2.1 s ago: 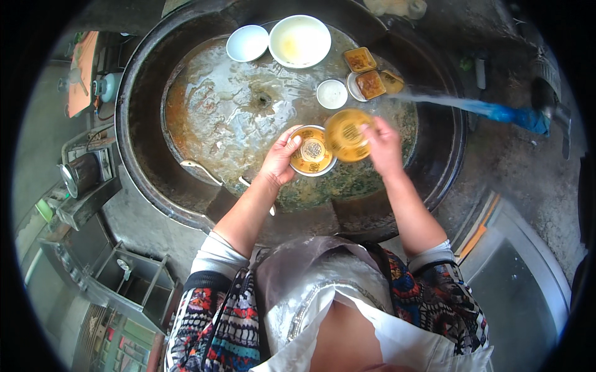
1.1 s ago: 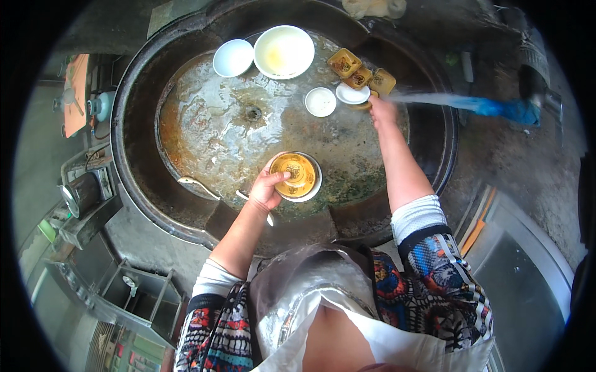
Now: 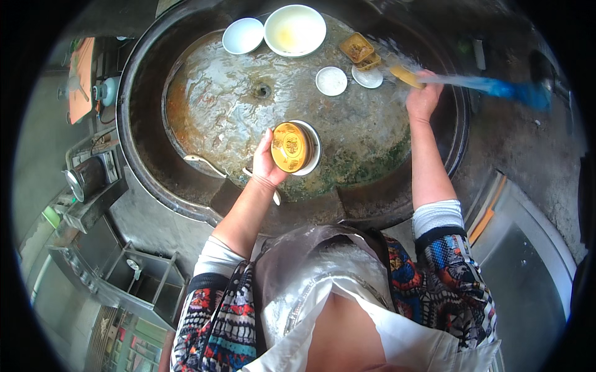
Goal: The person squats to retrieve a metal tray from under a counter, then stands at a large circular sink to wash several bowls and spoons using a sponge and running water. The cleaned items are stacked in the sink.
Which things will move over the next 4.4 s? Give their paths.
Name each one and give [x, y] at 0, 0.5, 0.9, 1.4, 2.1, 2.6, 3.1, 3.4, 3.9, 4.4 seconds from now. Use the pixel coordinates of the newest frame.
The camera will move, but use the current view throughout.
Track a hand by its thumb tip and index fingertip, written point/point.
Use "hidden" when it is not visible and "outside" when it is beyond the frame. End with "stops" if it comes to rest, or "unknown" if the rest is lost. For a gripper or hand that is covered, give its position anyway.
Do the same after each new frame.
stack of small bowls and dishes: [295, 148] [299, 146] [298, 149] [296, 154] [305, 142] [292, 150] [294, 161] [301, 158] [298, 159] [285, 166]
round amber dish: [405, 76] [298, 144] [296, 148] [292, 154] hidden hidden hidden hidden hidden hidden
small white saucer: [367, 75] [367, 75] [367, 76] [394, 73] [302, 137] [286, 148] [294, 163] [298, 160] hidden hidden
small white saucer: [331, 81] [331, 81] [331, 81] [331, 81] [331, 81] [347, 85] [402, 71] [391, 84] [292, 160] [278, 168]
square amber dish: [368, 61] [368, 61] [368, 61] [368, 61] [368, 61] [368, 61] [368, 61] [368, 61] [368, 61] [397, 71]
right hand: [416, 78]/[417, 73] [333, 118]/[328, 118] [373, 83]/[375, 84] [405, 83]/[411, 81] [342, 111]/[343, 109] [357, 89]/[361, 87] [408, 78]/[411, 74] [399, 92]/[403, 88] [377, 71]/[376, 76] [394, 82]/[393, 79]

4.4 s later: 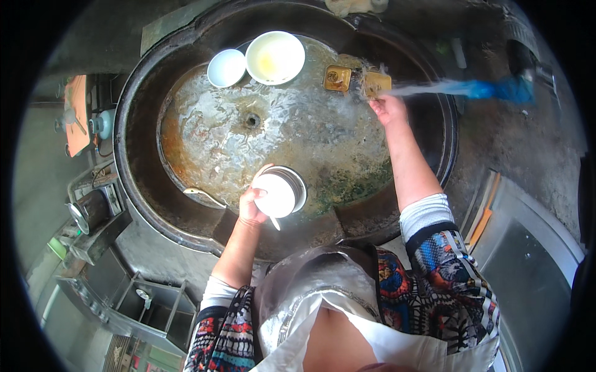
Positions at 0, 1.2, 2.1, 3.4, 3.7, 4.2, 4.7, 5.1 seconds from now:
stack of small bowls and dishes: [279, 193] [282, 193] [284, 190] [282, 193] [280, 193] [276, 196] [283, 199] [288, 201]
small white saucer: [273, 195] [276, 197] [279, 194] [277, 195] [275, 197] [270, 199] [278, 202] [282, 205]
square amber dish: [337, 79] [337, 79] [337, 79] [337, 79] [329, 78] [383, 88] [384, 141] [378, 159]
square amber dish: [377, 85] [374, 161] [374, 161] [374, 161] [374, 161] [374, 161] [374, 161] hidden
square amber dish: hidden [364, 84] [385, 133] [380, 161] [380, 161] [380, 161] [380, 161] hidden
left hand: [262, 194]/[272, 168] [264, 196]/[275, 169] [265, 194]/[277, 166] [265, 197]/[274, 170] [260, 197]/[270, 170] [257, 201]/[267, 175] [262, 203]/[274, 177] [268, 206]/[281, 177]
right hand: [377, 95]/[377, 91] [374, 85]/[376, 86] [394, 139]/[392, 127] [375, 136]/[384, 135] [337, 85]/[341, 85] [384, 91]/[392, 83] [391, 133]/[393, 123] [329, 172]/[323, 166]

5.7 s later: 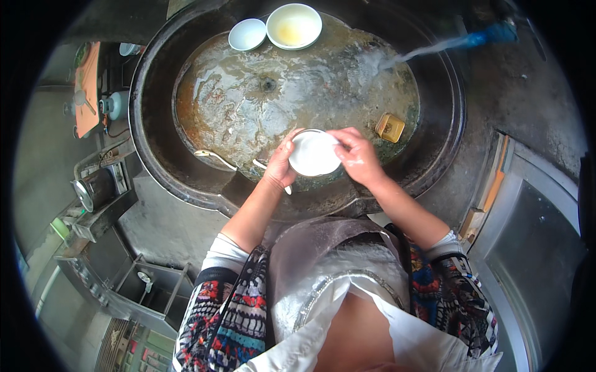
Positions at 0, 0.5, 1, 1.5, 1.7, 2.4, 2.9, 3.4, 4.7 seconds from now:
stack of small bowls and dishes: [314, 153] [297, 174] [244, 201] [243, 215] [243, 215] [237, 212] [239, 210] [240, 213] [243, 214]
small white saucer: [314, 153] [293, 176] [238, 207] [238, 220] [238, 220] [232, 217] [234, 216] [236, 217] [238, 219]
large bowl, white inside and brown outside: [294, 26] [294, 26] [294, 26] [334, 24] [382, 45] [386, 53] [393, 55] [404, 51] [416, 85]
left hand: [292, 143]/[306, 131] [285, 176]/[293, 152] [230, 213]/[230, 190] [232, 227]/[229, 205] [232, 226]/[229, 203] [229, 225]/[224, 202] [228, 223]/[226, 202] [231, 225]/[227, 203] [234, 225]/[229, 204]
right hand: [337, 146]/[332, 134] [439, 70]/[437, 63] [321, 43]/[329, 37] [356, 35]/[360, 35] [393, 59]/[396, 53] [393, 64]/[388, 64] [396, 67]/[388, 66] [401, 65]/[402, 59] [411, 89]/[403, 83]

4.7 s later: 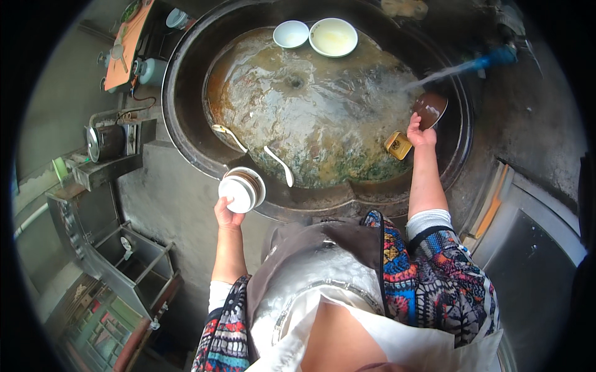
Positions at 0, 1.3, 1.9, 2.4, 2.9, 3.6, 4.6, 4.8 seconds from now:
stack of small bowls and dishes: [241, 191] [243, 189] [250, 185] [251, 183] [254, 182] [250, 184] [245, 189] [245, 190]
small white saucer: [236, 194] [238, 193] [247, 187] [249, 185] [252, 184] [244, 185] [239, 191] [239, 192]
large bowl, white inside and brown outside: [429, 111] [420, 78] [368, 117] [231, 121] [386, 85] [423, 80] [416, 90] [416, 95]
left hand: [230, 198]/[231, 179] [232, 198]/[232, 175] [239, 194]/[240, 167] [239, 192]/[242, 164] [242, 189]/[247, 163] [238, 190]/[245, 172] [232, 195]/[239, 176] [231, 197]/[238, 179]
right hand: [425, 117]/[418, 109] [420, 95]/[422, 91] [384, 132]/[388, 114] [249, 119]/[256, 91] [397, 91]/[401, 94] [419, 97]/[418, 93] [413, 104]/[417, 101] [415, 108]/[419, 106]

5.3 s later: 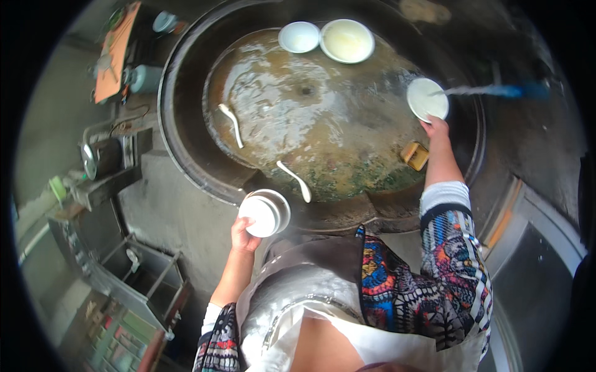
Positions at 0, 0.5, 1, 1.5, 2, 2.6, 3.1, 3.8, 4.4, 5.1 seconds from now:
stack of small bowls and dishes: [264, 214] [267, 205] [254, 197] [253, 199] [254, 197] [248, 202] [255, 199] [234, 189] [234, 192] [229, 200]
small white saucer: [258, 217] [264, 208] [254, 199] [252, 201] [250, 199] [242, 205] [252, 202] [235, 190] [234, 193] [228, 203]
large bowl, white inside and brown outside: [427, 100] [374, 91] [160, 126] [153, 101] [443, 85] [422, 77] [360, 55] stops
left hand: [251, 221]/[254, 196] [254, 215]/[258, 189] [244, 207]/[245, 177] [242, 208]/[244, 178] [241, 207]/[245, 178] [236, 211]/[240, 185] [241, 207]/[245, 178] [226, 196]/[231, 166] [223, 198]/[233, 168] [221, 210]/[231, 175]
right hand: [426, 115]/[431, 112] [404, 107]/[406, 99] [254, 79]/[257, 76] [262, 41]/[290, 11] [446, 103]/[442, 99] [414, 96]/[420, 94] [378, 72]/[376, 73] [173, 40]/[178, 35] [183, 21]/[185, 16] [243, 56]/[244, 46]

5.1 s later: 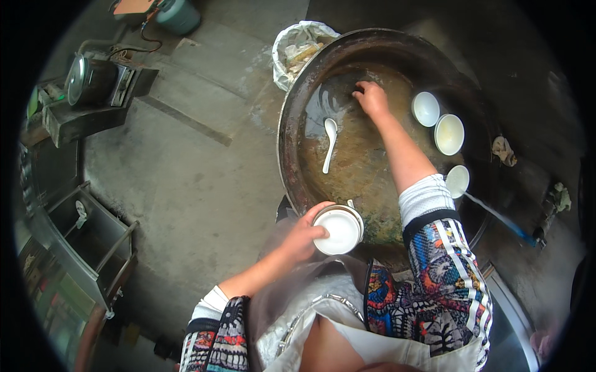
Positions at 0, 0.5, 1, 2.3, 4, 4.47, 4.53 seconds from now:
stack of small bowls and dishes: [337, 230] [340, 236] [347, 232] [323, 218] [352, 223] [344, 220] [342, 220]
small white saucer: [335, 232] [338, 238] [345, 234] [316, 219] [349, 224] [340, 222] [338, 221]
large bowl, white inside and brown outside: [457, 181] [457, 181] [457, 181] [457, 181] [407, 112] [458, 191] [460, 197]
left hand: [331, 236]/[339, 207] [329, 242]/[337, 211] [335, 237]/[341, 208] [314, 223]/[319, 202] [339, 231]/[345, 199] [335, 229]/[339, 197] [334, 229]/[337, 197]
right hand: [357, 93]/[361, 84] [377, 51]/[374, 43] [394, 52]/[386, 46] [485, 198]/[479, 187] [401, 96]/[420, 84] [459, 191]/[456, 189] [458, 200]/[453, 198]

